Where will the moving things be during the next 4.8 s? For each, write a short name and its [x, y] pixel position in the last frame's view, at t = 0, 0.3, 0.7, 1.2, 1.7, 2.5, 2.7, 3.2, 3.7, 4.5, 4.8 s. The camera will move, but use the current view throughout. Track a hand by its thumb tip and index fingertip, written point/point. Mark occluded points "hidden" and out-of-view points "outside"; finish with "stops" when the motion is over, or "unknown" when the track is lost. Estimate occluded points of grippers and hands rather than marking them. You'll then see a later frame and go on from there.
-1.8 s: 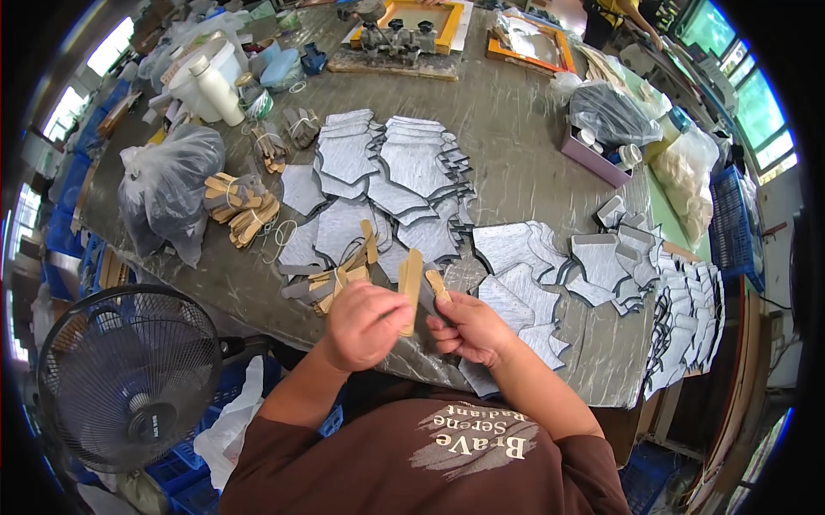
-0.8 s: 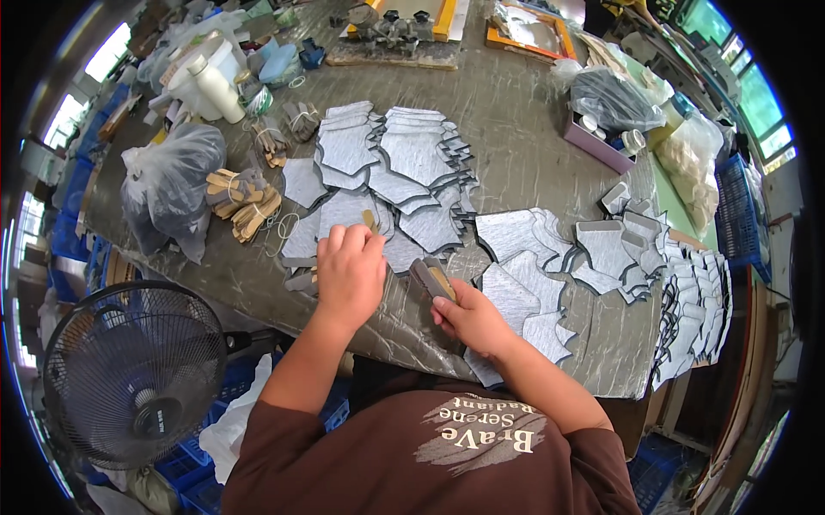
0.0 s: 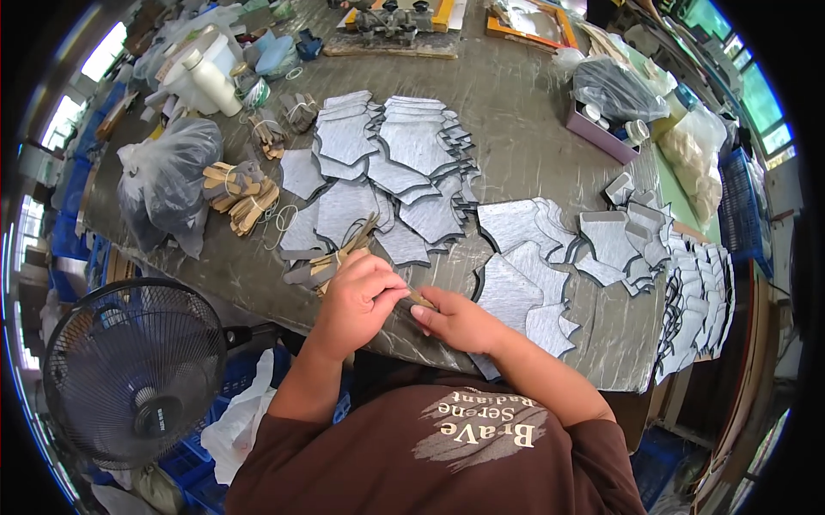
stack of gray and tan adhesive strips: [415, 306] [414, 302] [411, 310] [404, 302] [407, 299] [397, 304] [399, 312] [402, 290] [426, 271] [505, 317] [512, 327]
gray fabric panel: [508, 290] [508, 290] [508, 290] [508, 290] [508, 290] [508, 290] [508, 290] [508, 290] [507, 292] [518, 274] [518, 274]
left hand: [400, 293]/[398, 283] [393, 285]/[395, 285] [377, 322]/[377, 322] [393, 311]/[403, 286] [396, 306]/[401, 269] [370, 287]/[378, 272] [388, 306]/[397, 296] [398, 301]/[400, 264] [446, 271]/[442, 258] [510, 325]/[515, 306] [526, 365]/[520, 301]
right hand: [411, 313]/[415, 317] [415, 309]/[417, 322] [425, 290]/[417, 320] [412, 314]/[413, 295] [422, 304]/[417, 287] [422, 309]/[419, 303] [420, 313]/[412, 302] [420, 306]/[407, 281] [497, 342]/[500, 315] [528, 358]/[528, 339] [510, 335]/[509, 332]

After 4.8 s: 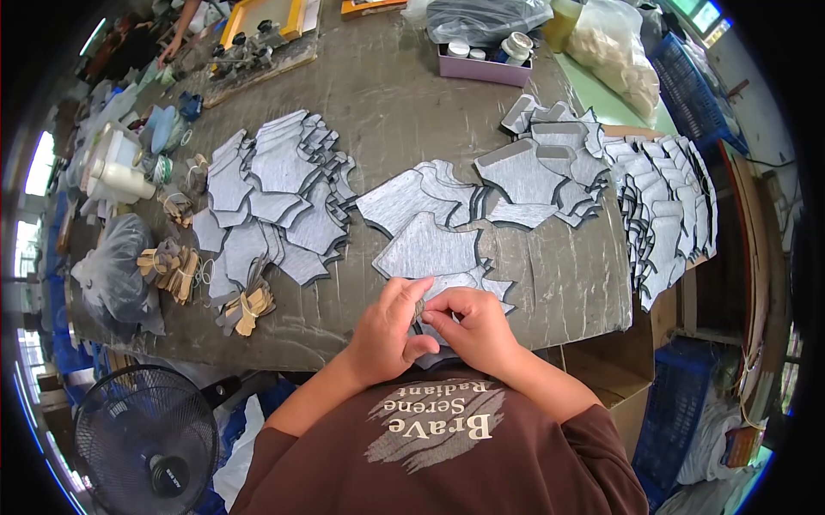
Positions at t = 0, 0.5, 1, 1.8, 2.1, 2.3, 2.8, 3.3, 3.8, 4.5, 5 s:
stack of gray and tan adhesive strips: [418, 313] [381, 297] [368, 283] [382, 283] [384, 284] [386, 285] [390, 288] [410, 303] [383, 302] [357, 300] [370, 294]
gray fabric panel: [458, 291] [458, 291] [458, 291] [439, 310] [437, 312] [443, 313] [529, 199] [538, 205] stops
gray fabric panel: [427, 250] [427, 250] [427, 250] [427, 250] [427, 250] [427, 250] [427, 250] [427, 250] [427, 250] [424, 258] [424, 267]
gray adhesive strip: hidden [434, 327] [426, 286] [433, 286] [431, 285] [438, 291] [529, 177] stops
gray adhesive strip: hidden hidden hidden hidden hidden hidden hidden hidden hidden [392, 249] [412, 246]
left hand: [440, 350]/[425, 280] [414, 304]/[412, 288] [391, 285]/[389, 285] [404, 286]/[399, 287] [405, 287]/[397, 283] [404, 292]/[397, 290] [394, 301]/[406, 255] [437, 342]/[418, 254] [410, 315]/[404, 311] [362, 264]/[361, 268] [383, 259]/[380, 262]
right hand: [428, 318]/[428, 315] [438, 309]/[437, 313] [477, 310]/[477, 304] [461, 325]/[455, 315] [462, 322]/[458, 313] [463, 311]/[474, 287] [519, 226]/[520, 214] [414, 308]/[416, 310] [467, 291]/[470, 292] [456, 258]/[466, 241] [456, 270]/[456, 262]

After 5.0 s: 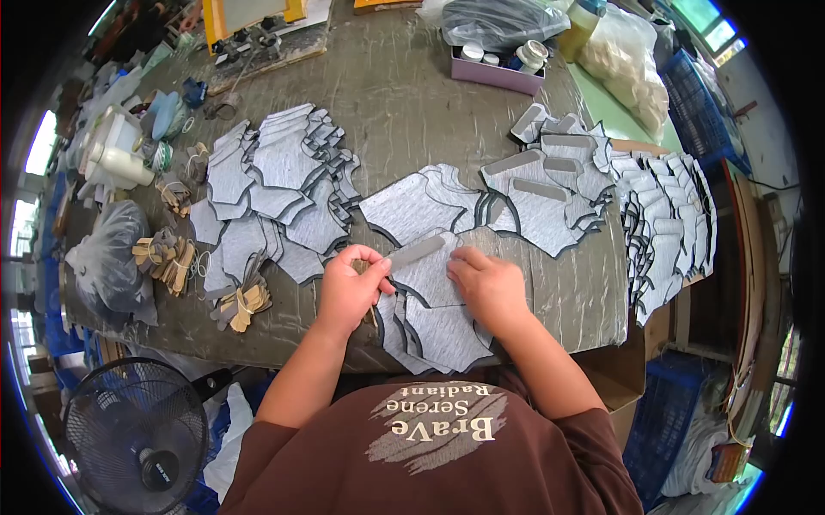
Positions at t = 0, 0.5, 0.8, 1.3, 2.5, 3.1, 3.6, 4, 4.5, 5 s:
stack of gray and tan adhesive strips: [369, 296] hidden hidden hidden [390, 322] [408, 316] [404, 324] [401, 330] [404, 314] [396, 319]
gray fabric panel: [425, 273] [425, 273] [425, 274] [428, 273] [551, 227] stops
gray adhesive strip: [415, 251] [416, 252] [418, 251] [420, 250] [541, 204] stops
tan backing paper scraps: hidden hidden hidden hidden hidden hidden hidden [442, 302] [447, 320] [452, 338]
left hand: [383, 262]/[380, 264] [391, 260]/[387, 263] [393, 261]/[389, 266] [391, 267]/[384, 267] [381, 302]/[403, 281] [431, 361]/[415, 260] [436, 360]/[417, 258] [385, 309]/[414, 272] [419, 340]/[417, 267] [417, 300]/[418, 282]
right hand: [456, 277]/[457, 268] [454, 279]/[454, 273] [460, 284]/[456, 275] [453, 262]/[458, 243] [497, 256]/[496, 247] [412, 314]/[410, 316] [411, 312]/[410, 315] [409, 315]/[409, 322] [406, 314]/[408, 316] [428, 303]/[428, 306]

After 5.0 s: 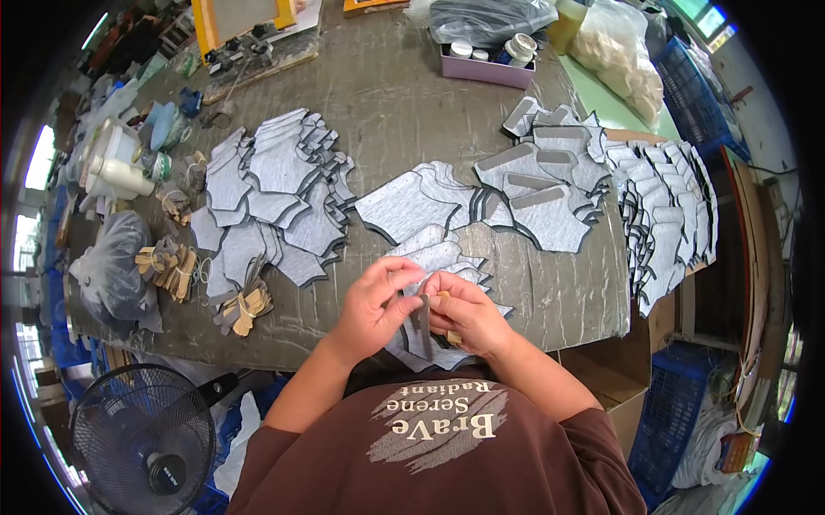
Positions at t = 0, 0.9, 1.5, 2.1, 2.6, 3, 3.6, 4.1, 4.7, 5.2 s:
stack of gray and tan adhesive strips: [396, 317] [386, 325] hidden hidden hidden hidden [388, 335] [387, 338] [376, 322] hidden
gray fabric panel: hidden [451, 311] [450, 309] [451, 310] [444, 332] [459, 315] [553, 237] stops
gray adhesive strip: hidden [440, 292] [441, 286] [440, 285] [428, 300] [458, 286] [552, 213] stops
gray adhesive strip: [425, 330] [433, 331] [433, 331] [433, 331] [433, 331] [429, 335] [423, 340] [417, 343] [439, 287] [446, 300]
tan backing paper scraps: [452, 335] hidden hidden hidden hidden hidden hidden [452, 310] [517, 282] hidden
left hand: [416, 298]/[416, 280] [412, 305]/[409, 307] [412, 298]/[408, 301] [412, 299]/[408, 300] [415, 309]/[411, 299] [416, 319]/[418, 288] [412, 308]/[414, 306] [421, 317]/[419, 314] [400, 292]/[398, 292] [415, 291]/[415, 289]
right hand: [427, 300]/[428, 303] [460, 315]/[463, 306] [460, 314]/[463, 304] [463, 309]/[466, 298] [448, 303]/[453, 297] [479, 289]/[484, 283] [440, 311]/[437, 307] [425, 320]/[424, 324] [518, 261]/[522, 264] [461, 340]/[455, 332]

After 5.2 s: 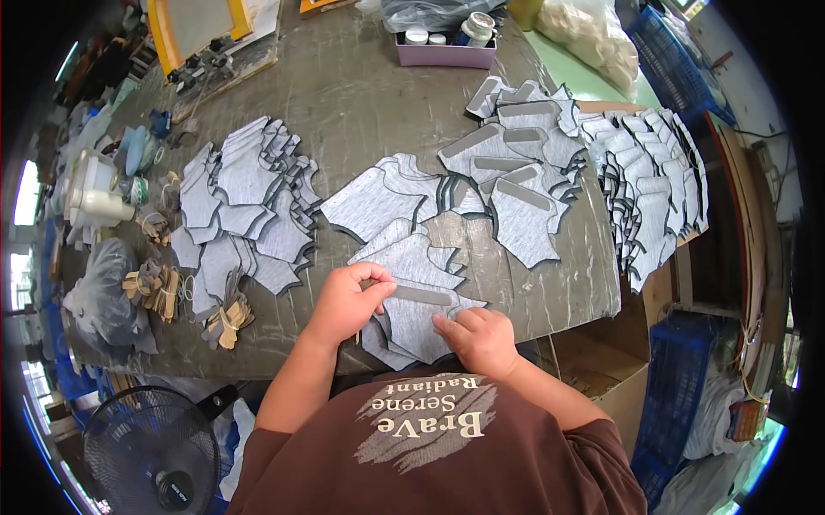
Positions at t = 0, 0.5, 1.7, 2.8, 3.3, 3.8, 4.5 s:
stack of gray and tan adhesive strips: hidden hidden [372, 330] [388, 305] [341, 318] [349, 312] hidden
gray fabric panel: [420, 322] [421, 322] [502, 269] [525, 240] stops
gray fabric panel: [410, 260] [410, 260] [410, 260] [410, 260] [410, 260] [402, 274] [403, 277]
gray adhesive strip: [420, 295] [422, 294] [494, 240] [522, 212] stops
tan backing paper scraps: hidden hidden hidden [426, 302] [487, 271] hidden hidden
left hand: [391, 288]/[391, 286] [390, 286]/[390, 286] [384, 282]/[384, 272] [398, 316]/[401, 261] [357, 275]/[355, 275] [365, 262]/[364, 265] [371, 262]/[366, 267]
right hand: [444, 333]/[437, 325] [448, 335]/[437, 324] [521, 243]/[522, 232] [401, 308]/[401, 311] [480, 240]/[482, 243] [433, 280]/[423, 267] [429, 273]/[426, 264]

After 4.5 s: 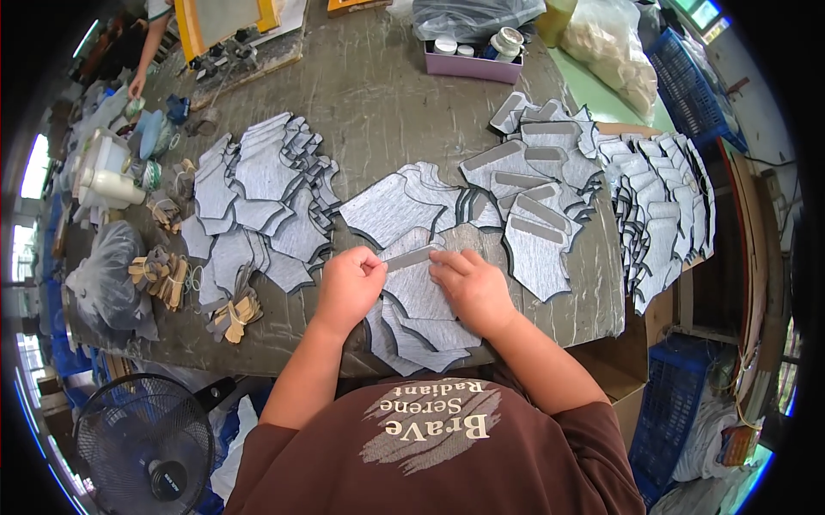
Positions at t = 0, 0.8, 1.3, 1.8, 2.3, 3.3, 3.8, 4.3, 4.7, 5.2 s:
gray fabric panel: [418, 286] [440, 277] [436, 307] [532, 264] [525, 262] stops
gray fabric panel: hidden hidden [427, 258] [427, 258] [415, 265] stops
gray adhesive strip: [409, 259] [432, 260] [433, 281] [530, 237] [518, 230] stops
left hand: [383, 268]/[378, 273] [382, 267]/[379, 259] [404, 294]/[397, 300] [387, 271]/[370, 267] [414, 335]/[417, 320] [374, 286]/[373, 248] [426, 366]/[407, 258] [424, 369]/[416, 265] [423, 376]/[417, 263] [396, 314]/[394, 309]
right hand: [440, 282]/[438, 273] [462, 268]/[467, 267] [470, 282]/[475, 282] [562, 231]/[564, 226] [451, 269]/[458, 260] [443, 322]/[448, 290] [402, 322]/[403, 318] [404, 329]/[400, 330] [404, 328]/[400, 329] [462, 289]/[467, 289]

